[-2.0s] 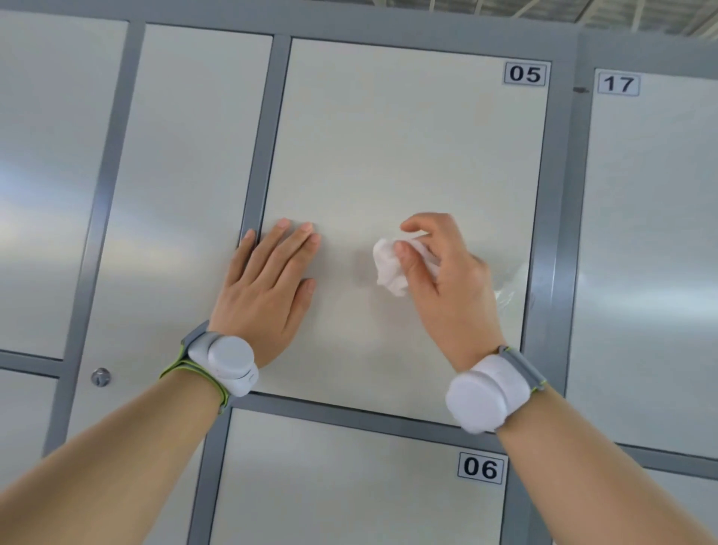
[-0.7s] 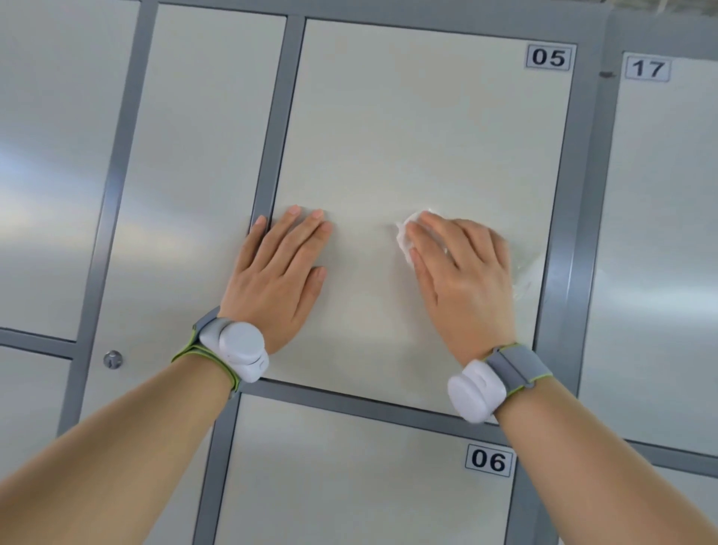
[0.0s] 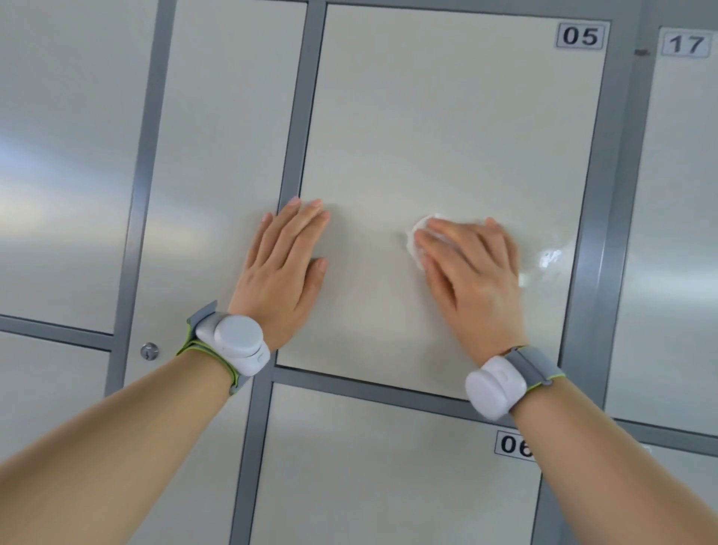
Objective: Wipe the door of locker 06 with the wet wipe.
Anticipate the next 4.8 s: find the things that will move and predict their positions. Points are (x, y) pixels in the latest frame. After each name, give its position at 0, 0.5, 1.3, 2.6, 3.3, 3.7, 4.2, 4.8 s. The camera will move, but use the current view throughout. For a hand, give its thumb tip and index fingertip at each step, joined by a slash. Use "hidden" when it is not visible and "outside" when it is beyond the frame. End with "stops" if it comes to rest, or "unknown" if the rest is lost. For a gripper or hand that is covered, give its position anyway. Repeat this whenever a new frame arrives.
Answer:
white wet wipe: (427, 239) (391, 269) (371, 270) (341, 241) (312, 245) (324, 252) (312, 289) (340, 284)
left hand: (316, 254)/(316, 209) (301, 256)/(295, 213) (300, 257)/(296, 213) (269, 258)/(268, 217) stops
right hand: (434, 248)/(426, 232) (399, 282)/(389, 262) (382, 281)/(371, 263) (354, 255)/(339, 236) (329, 263)/(308, 245) (340, 268)/(323, 251) (333, 306)/(313, 289) (355, 301)/(337, 280)

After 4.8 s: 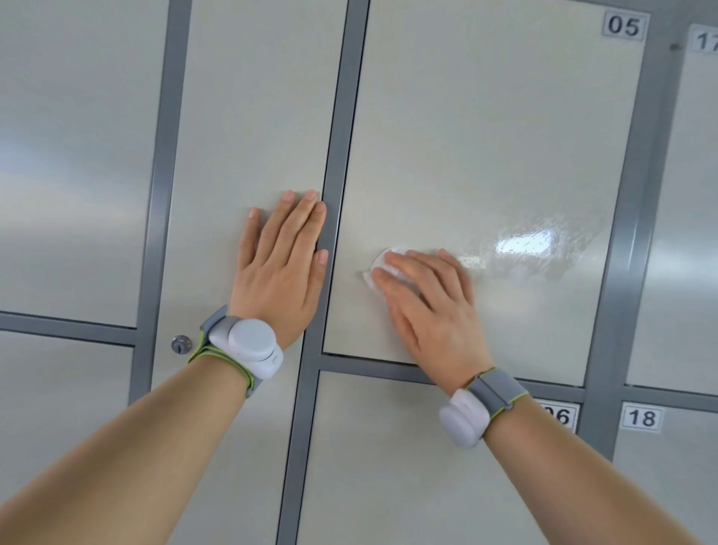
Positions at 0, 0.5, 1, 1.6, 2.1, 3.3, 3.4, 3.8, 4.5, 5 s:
white wet wipe: (386, 269) (438, 246) (404, 286) (439, 285) (503, 275) (522, 286) (541, 274) (540, 299) (554, 310) (533, 315)
left hand: (313, 244)/(309, 200) (313, 245)/(309, 201) (314, 245)/(310, 202) (333, 256)/(345, 212) (385, 271)/(383, 229) stops
right hand: (401, 285)/(384, 265) (447, 260)/(439, 239) (419, 301)/(402, 280) (447, 302)/(437, 279) (509, 287)/(508, 267) (531, 298)/(528, 276) (549, 289)/(546, 267) (546, 313)/(544, 289) (563, 328)/(564, 300) (539, 333)/(538, 306)

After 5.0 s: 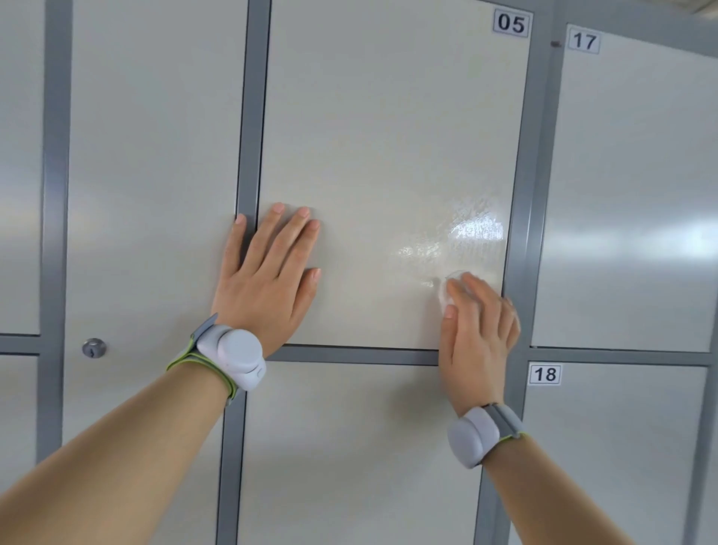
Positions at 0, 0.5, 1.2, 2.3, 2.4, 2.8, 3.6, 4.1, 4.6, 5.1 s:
white wet wipe: (450, 291) (467, 306) (466, 319) (396, 319) (395, 317) (405, 291) (390, 292) (364, 313) (366, 300) (363, 283)
left hand: (307, 260)/(303, 216) (307, 261)/(300, 218) (305, 260)/(302, 217) (306, 260)/(302, 217) (305, 260)/(302, 217) (308, 261)/(302, 217) (308, 261)/(303, 218) (279, 266)/(282, 224) (242, 276)/(241, 232) (242, 276)/(241, 232)
right hand: (455, 307)/(454, 283) (472, 321)/(473, 298) (472, 332)/(472, 309) (409, 339)/(394, 315) (409, 338)/(393, 314) (416, 310)/(406, 284) (401, 306)/(396, 281) (381, 331)/(367, 308) (380, 317)/(368, 290) (378, 297)/(366, 274)

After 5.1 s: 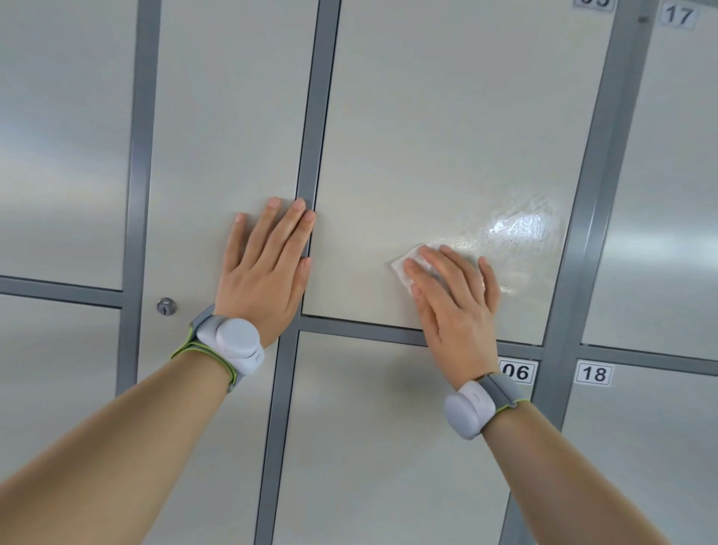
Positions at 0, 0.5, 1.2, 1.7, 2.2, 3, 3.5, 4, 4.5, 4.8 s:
white wet wipe: (412, 266) (377, 297) (364, 296) (368, 259) (344, 276) (335, 310) (302, 355) (322, 355) (316, 377) (356, 354)
left hand: (298, 251)/(300, 209) (299, 251)/(299, 208) (298, 250)/(300, 208) (274, 272)/(272, 227) (275, 273)/(272, 228) (275, 276)/(272, 231) (269, 307)/(273, 264) (283, 325)/(281, 281) (291, 327)/(281, 282) (296, 330)/(283, 284)
right hand: (426, 281)/(416, 257) (396, 311)/(376, 294) (386, 312)/(364, 296) (388, 278)/(370, 255) (368, 290)/(346, 275) (363, 319)/(337, 303) (322, 366)/(304, 351) (349, 366)/(323, 352) (339, 388)/(315, 373) (378, 370)/(358, 349)

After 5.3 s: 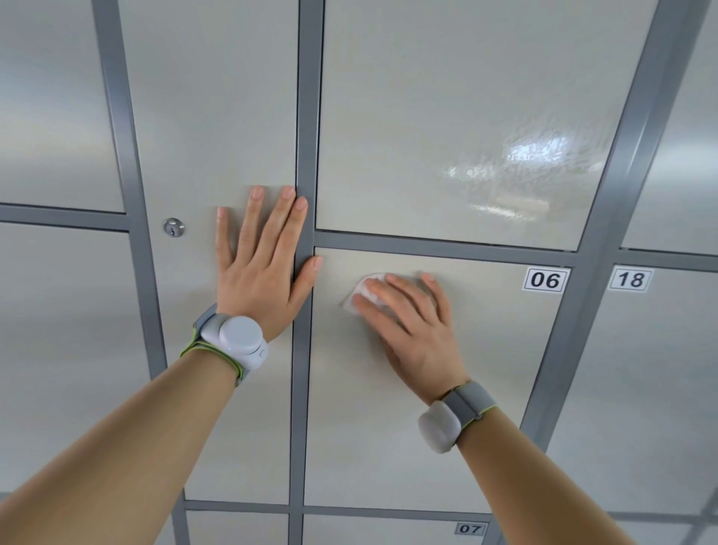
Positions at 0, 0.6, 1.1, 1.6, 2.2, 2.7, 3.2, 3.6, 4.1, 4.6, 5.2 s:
white wet wipe: (366, 293) (374, 312) (421, 272) (395, 310) (427, 295) (435, 291) (435, 309) (465, 284) (448, 316) (483, 283) (486, 287)
left hand: (310, 247)/(290, 197) (308, 248)/(290, 197) (309, 247)/(291, 197) (306, 247)/(295, 193) (388, 281)/(386, 231) (384, 287)/(385, 232) (382, 285)/(386, 233) (394, 292)/(385, 233) (393, 290)/(384, 232) (392, 289)/(384, 233) (398, 289)/(394, 234)
right hand: (397, 308)/(368, 289) (399, 324)/(375, 309) (441, 291)/(424, 269) (421, 323)/(397, 307) (441, 315)/(422, 296) (458, 306)/(439, 286) (450, 326)/(435, 307) (483, 300)/(468, 278) (461, 335)/(445, 313) (494, 303)/(486, 277) (501, 307)/(489, 283)

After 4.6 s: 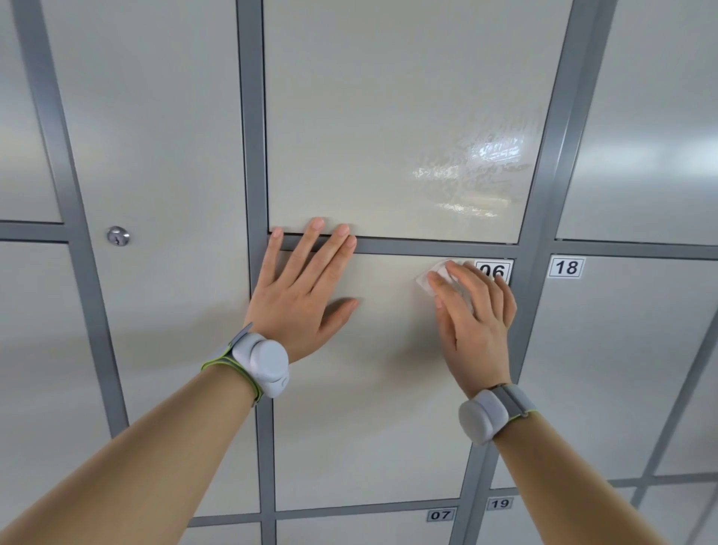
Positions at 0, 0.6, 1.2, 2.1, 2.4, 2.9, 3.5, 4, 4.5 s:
white wet wipe: (436, 278) (440, 281) (439, 308) (460, 309) (483, 275) (463, 337) (464, 327) (446, 342) (433, 347)
left hand: (351, 288)/(339, 233) (356, 287)/(348, 234) (391, 301)/(386, 247) (391, 302)/(386, 247) (391, 301)/(386, 247) (390, 301)/(386, 247) (390, 303)/(385, 249) (390, 306)/(379, 250) (360, 326)/(326, 266)
right hand: (448, 296)/(438, 272) (454, 299)/(442, 277) (448, 326)/(437, 304) (469, 332)/(460, 305) (492, 296)/(485, 271) (476, 365)/(464, 332) (480, 340)/(468, 318) (471, 347)/(454, 331) (455, 354)/(439, 336)

